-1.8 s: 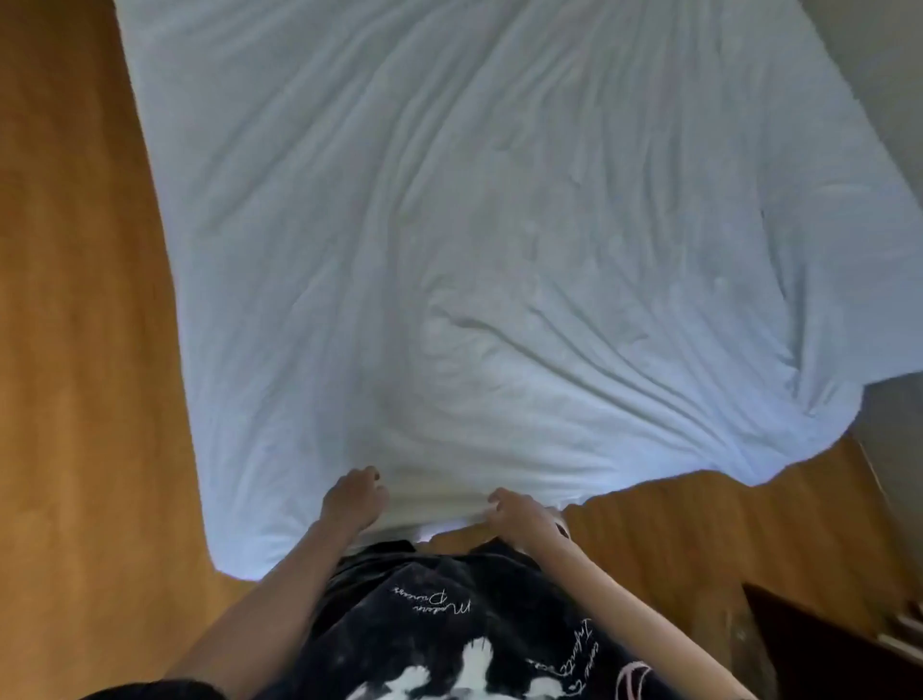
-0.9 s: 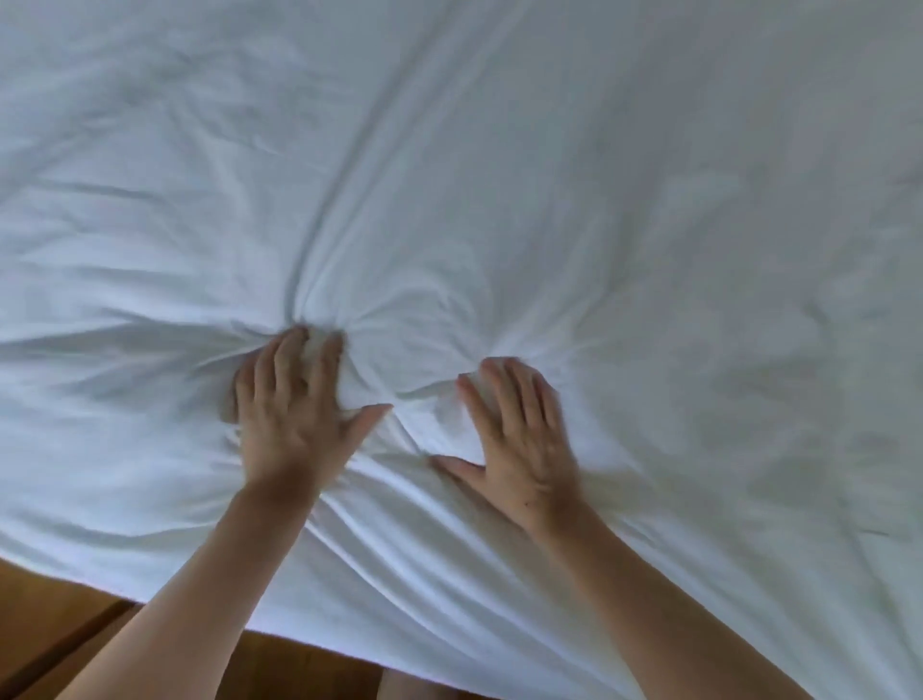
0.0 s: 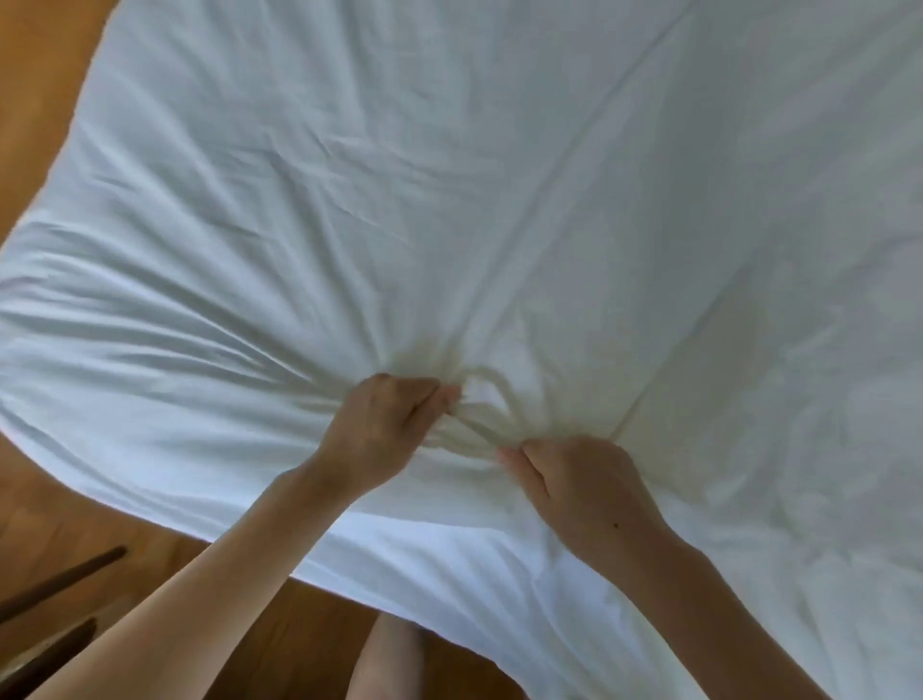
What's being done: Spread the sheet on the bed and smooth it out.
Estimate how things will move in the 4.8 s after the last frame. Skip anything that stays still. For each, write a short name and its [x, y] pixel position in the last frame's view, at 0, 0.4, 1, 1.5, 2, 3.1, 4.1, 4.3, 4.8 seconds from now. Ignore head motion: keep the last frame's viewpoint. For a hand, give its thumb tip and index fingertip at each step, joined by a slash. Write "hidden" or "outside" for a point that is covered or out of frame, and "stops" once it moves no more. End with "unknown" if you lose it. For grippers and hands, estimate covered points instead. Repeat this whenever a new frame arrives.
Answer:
white bed sheet: [490, 289] [490, 285] [470, 232] [456, 224] [448, 231] [396, 212] [475, 248] [475, 248] [500, 326]
left hand: [447, 383]/[420, 418] [458, 443]/[449, 396] [16, 236]/[8, 212] [19, 247]/[19, 268] [32, 246]/[30, 279] outside [76, 283]/[103, 246] [277, 384]/[295, 331] [481, 485]/[479, 457]
right hand: [501, 449]/[537, 489] [462, 408]/[494, 429] [118, 236]/[188, 211] [122, 223]/[190, 196] [121, 228]/[182, 194] outside [231, 225]/[268, 189] [391, 317]/[427, 288] [581, 509]/[615, 460]

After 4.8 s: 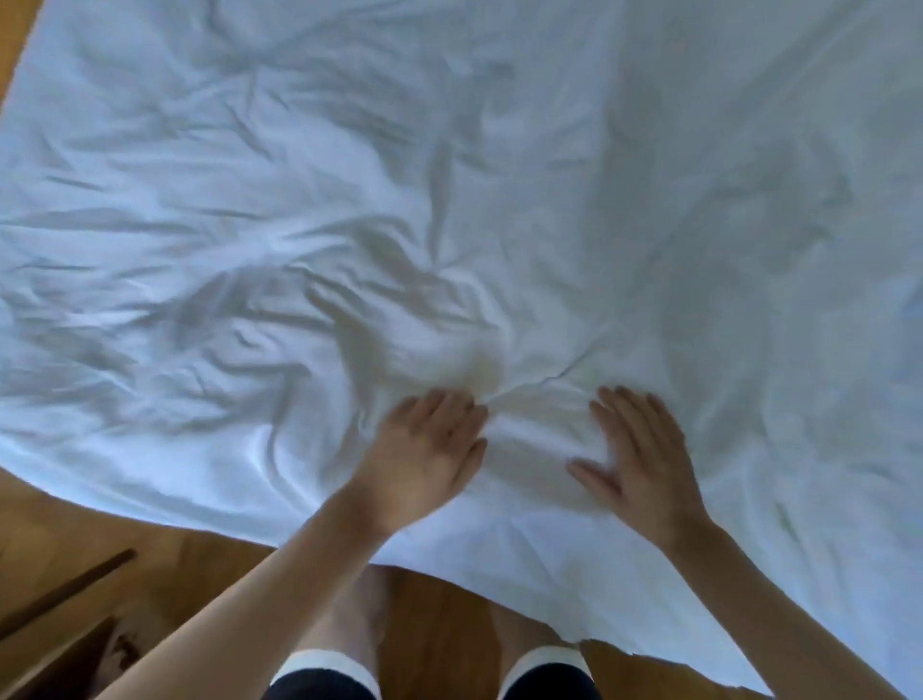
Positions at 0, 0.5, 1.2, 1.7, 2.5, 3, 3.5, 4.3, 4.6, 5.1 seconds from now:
white bed sheet: [483, 289] [512, 329] [496, 315] [444, 289] [274, 188] [381, 235] [581, 302] [550, 305] [630, 334] [775, 406]
left hand: [477, 427]/[473, 404] [530, 424]/[504, 435] [397, 261]/[374, 213] [168, 267]/[64, 228] unknown
right hand: [571, 445]/[598, 398] [583, 386]/[600, 408] [486, 297]/[493, 240] [411, 315]/[428, 266] [156, 118]/[203, 177] [375, 300]/[391, 255] [565, 385]/[592, 346] [561, 377]/[573, 355] [722, 473]/[738, 430] [904, 482]/[917, 471]

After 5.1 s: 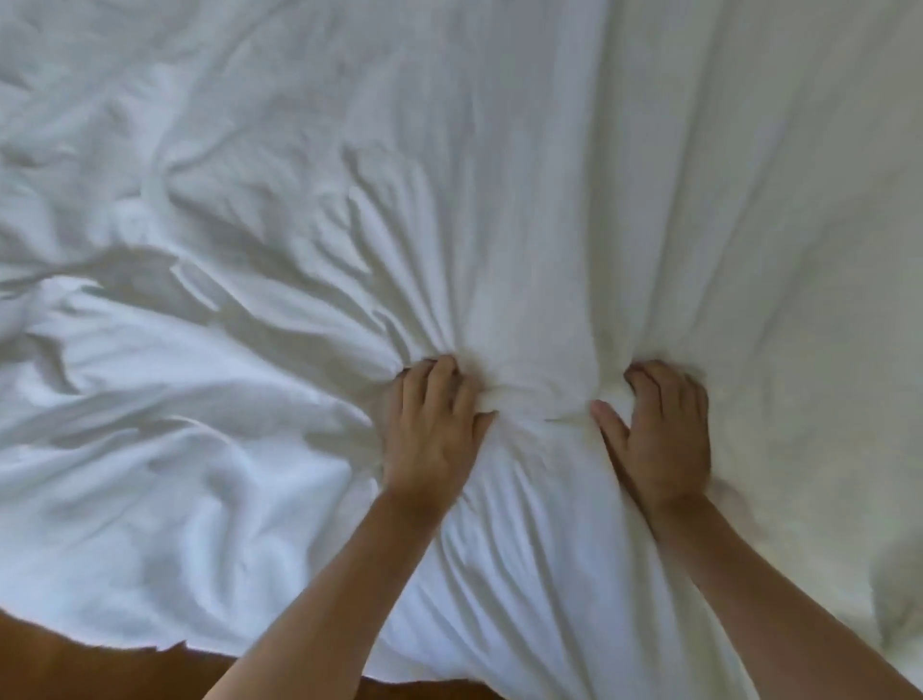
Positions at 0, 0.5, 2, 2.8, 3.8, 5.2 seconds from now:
white bed sheet: [469, 318] [520, 358] [757, 409] [809, 412] outside outside
left hand: [492, 398]/[463, 382] [543, 379]/[516, 445] [803, 476]/[778, 468] outside outside outside
right hand: [601, 383]/[636, 370] [704, 354]/[711, 412] [887, 472]/[915, 456] outside outside outside

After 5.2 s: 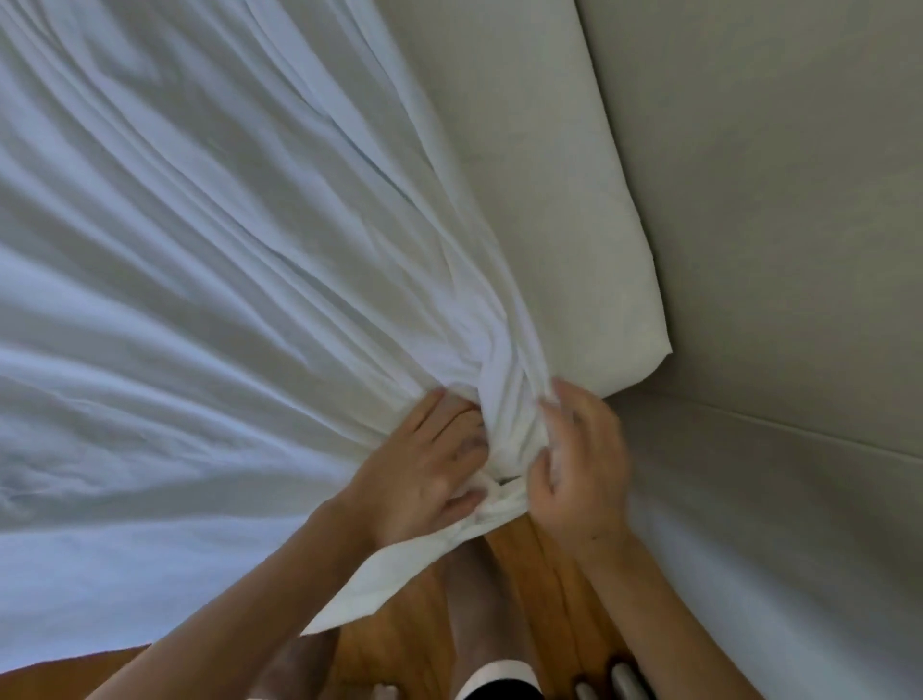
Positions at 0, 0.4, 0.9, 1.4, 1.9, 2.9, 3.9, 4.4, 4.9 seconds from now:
white bed sheet: [245, 310] [260, 309] [263, 324] [267, 307] [301, 303] [357, 296] [256, 271] [284, 282] [339, 280]
left hand: [482, 475]/[476, 447] [437, 454]/[422, 463] [384, 499]/[374, 501] [470, 505]/[482, 492] [489, 458]/[495, 441] [492, 424]/[518, 407] [631, 343]/[542, 404] [471, 451]/[472, 433] [546, 414]/[542, 384]
right hand: [544, 442]/[535, 393] [514, 459]/[532, 421] [563, 478]/[570, 490] [533, 469]/[554, 425] [665, 478]/[649, 487] [594, 400]/[624, 365] [487, 215]/[475, 214] [519, 309]/[549, 281] [585, 446]/[573, 440]

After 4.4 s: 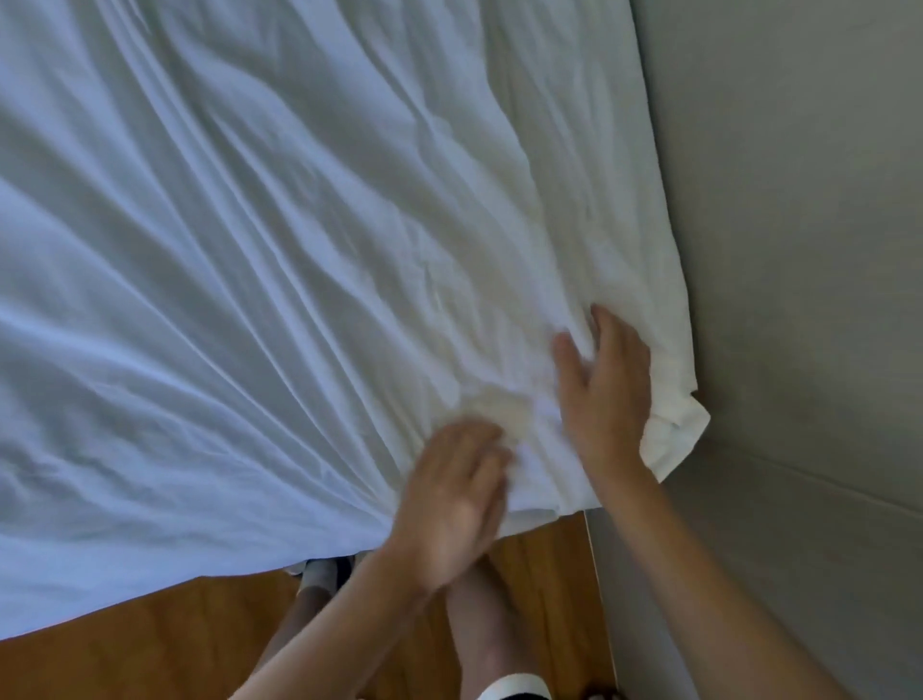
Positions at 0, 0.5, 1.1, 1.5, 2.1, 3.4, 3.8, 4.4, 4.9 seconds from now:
white bed sheet: [325, 281] [374, 284] [409, 311] [410, 308] [308, 279] [224, 180] [275, 116] outside outside
left hand: [498, 474]/[500, 455] [575, 443]/[572, 411] [672, 512]/[591, 520] [719, 547]/[615, 565] [584, 476]/[570, 466] [424, 287]/[357, 243] [561, 210]/[530, 198] outside outside
right hand: [561, 335]/[590, 309] [602, 476]/[589, 469] [667, 509]/[683, 511] [693, 484]/[676, 462] [663, 398]/[648, 384] [420, 167]/[458, 167] outside/[606, 8] outside outside

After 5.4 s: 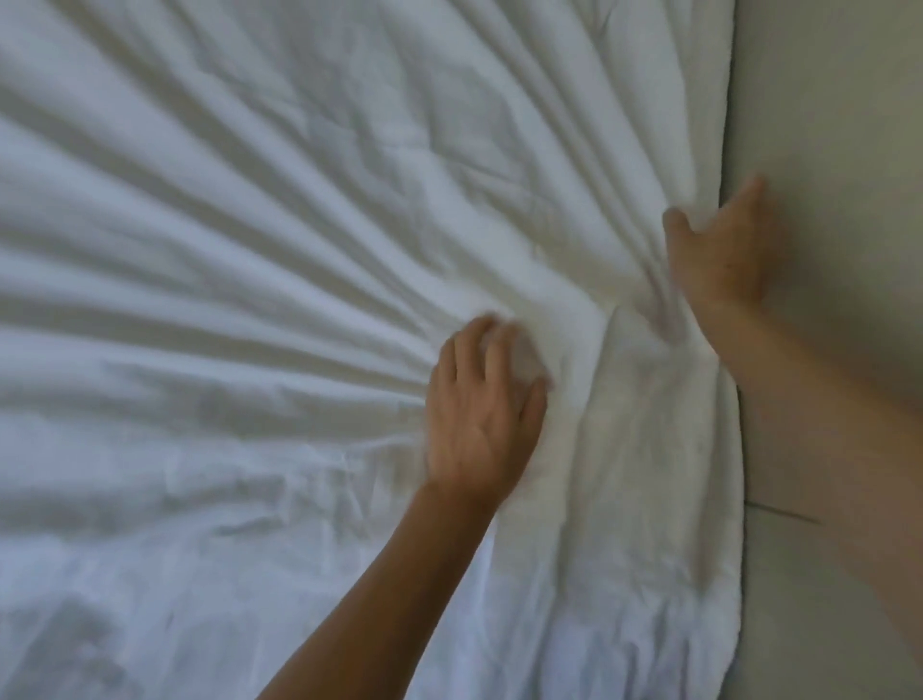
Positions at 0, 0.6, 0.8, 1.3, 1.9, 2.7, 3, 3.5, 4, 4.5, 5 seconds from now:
white bed sheet: [361, 332] [431, 257] [408, 274] [430, 321] [333, 572] outside outside outside outside outside outside
left hand: [533, 373]/[505, 333] [665, 274]/[648, 294] [643, 230]/[634, 211] [555, 264]/[522, 199] [488, 688]/[458, 594] outside outside outside outside outside outside
right hand: [673, 214]/[743, 184] [813, 134]/[800, 139] [715, 221]/[715, 212] [627, 250]/[662, 203] [567, 671]/[593, 600] outside outside outside outside outside outside

